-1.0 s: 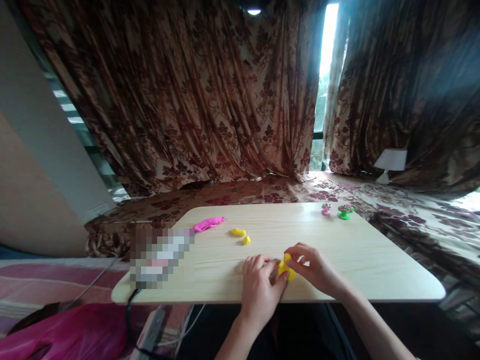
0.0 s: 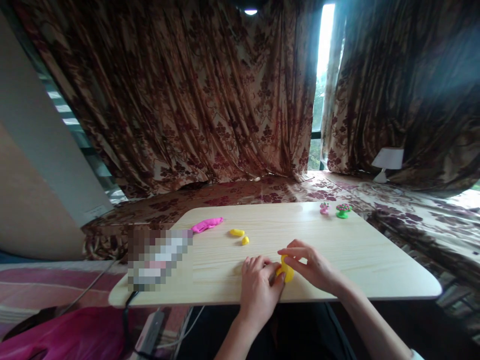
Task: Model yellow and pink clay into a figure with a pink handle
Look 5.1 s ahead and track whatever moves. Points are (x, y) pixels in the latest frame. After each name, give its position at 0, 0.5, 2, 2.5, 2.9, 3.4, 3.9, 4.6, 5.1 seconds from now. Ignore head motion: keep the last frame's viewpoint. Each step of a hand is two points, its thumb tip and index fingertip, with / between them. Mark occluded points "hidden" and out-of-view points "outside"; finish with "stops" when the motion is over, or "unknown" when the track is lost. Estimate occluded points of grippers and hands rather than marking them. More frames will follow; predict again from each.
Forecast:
left hand: (282, 274)/(285, 268) (277, 274)/(286, 269) (279, 276)/(286, 271) (279, 269)/(282, 258) (287, 267)/(290, 265) (286, 268)/(290, 268) (284, 271)/(282, 272) (280, 275)/(286, 274) (285, 278)/(283, 279)
right hand: (288, 258)/(279, 253) (310, 282)/(286, 271) (301, 280)/(288, 279) (306, 259)/(294, 257) (310, 264)/(294, 262) (310, 278)/(290, 271) (314, 289)/(288, 273) (309, 284)/(291, 282) (311, 292)/(287, 281)

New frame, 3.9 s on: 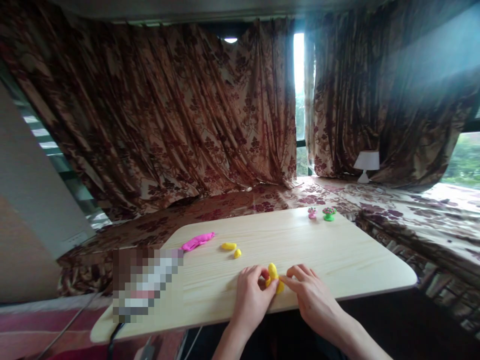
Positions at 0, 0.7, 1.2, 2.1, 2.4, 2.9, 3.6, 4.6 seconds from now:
left hand: (273, 280)/(271, 281) (270, 285)/(275, 282) (274, 287)/(273, 288) (272, 286)/(273, 284) (275, 289)/(275, 291) (273, 289)/(279, 285) (278, 288)/(278, 291) (268, 293)/(271, 283)
right hand: (301, 294)/(276, 281) (297, 290)/(280, 290) (299, 297)/(277, 290) (303, 292)/(281, 286) (299, 297)/(280, 293) (301, 296)/(284, 294) (300, 300)/(280, 294) (281, 292)/(274, 290)

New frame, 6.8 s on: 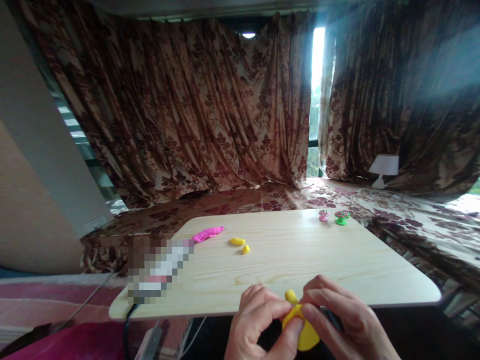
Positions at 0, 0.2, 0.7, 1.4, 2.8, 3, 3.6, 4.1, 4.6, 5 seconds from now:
yellow clay figure with flat base and stem: (300, 321) (292, 310) (298, 317) (295, 314) (303, 335) (301, 327) (294, 313) (295, 310) (293, 305) (294, 311)
left hand: (295, 319)/(300, 322) (288, 310)/(292, 310) (294, 314)/(299, 314) (292, 314)/(298, 310) (293, 310)/(297, 323) (288, 309)/(296, 317) (284, 308)/(293, 304) (288, 312)/(297, 310) (288, 312)/(295, 301) (290, 310)/(297, 308)
right hand: (307, 309)/(300, 321) (305, 309)/(298, 304) (308, 309)/(304, 318) (309, 311)/(302, 312) (303, 316)/(295, 320) (307, 311)/(297, 305) (306, 316)/(300, 317) (304, 314)/(293, 311) (305, 311)/(297, 314) (308, 313)/(296, 304)

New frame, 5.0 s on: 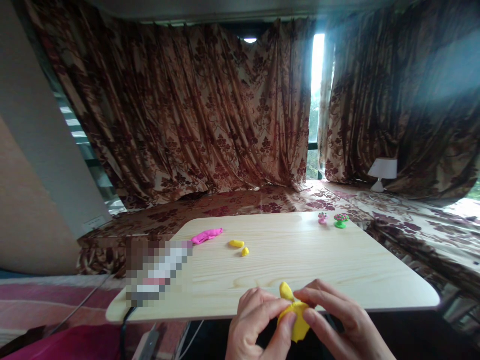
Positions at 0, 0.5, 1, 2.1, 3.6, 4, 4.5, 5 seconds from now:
yellow clay figure with flat base and stem: (294, 314) (298, 319) (300, 317) (305, 323) (301, 316) (301, 320) (299, 315) (300, 319)
left hand: (290, 313)/(297, 311) (291, 314)/(296, 317) (293, 318)/(300, 319) (294, 322)/(301, 321) (293, 318)/(299, 316) (295, 321)/(298, 327) (289, 318)/(291, 313) (297, 322)/(300, 319)
right hand: (308, 316)/(296, 307) (309, 309)/(301, 313) (308, 312)/(301, 314) (312, 310)/(303, 318) (309, 312)/(303, 316) (311, 319)/(295, 311) (313, 314)/(305, 307) (312, 318)/(300, 306)

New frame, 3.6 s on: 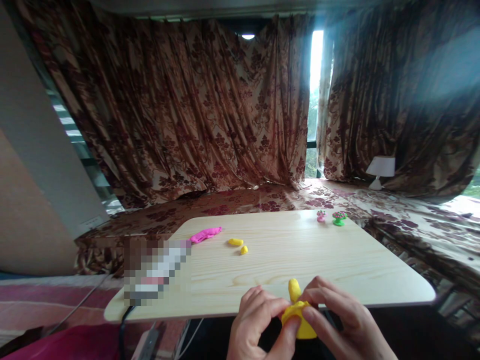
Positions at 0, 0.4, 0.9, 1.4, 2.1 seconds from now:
left hand: (291, 314)/(296, 313) (293, 318)/(296, 323) (287, 315)/(289, 310) (295, 318)/(297, 315) (290, 315)/(296, 306)
right hand: (307, 308)/(300, 312) (308, 315)/(293, 308) (310, 311)/(303, 304) (309, 314)/(297, 303) (308, 313)/(300, 314)

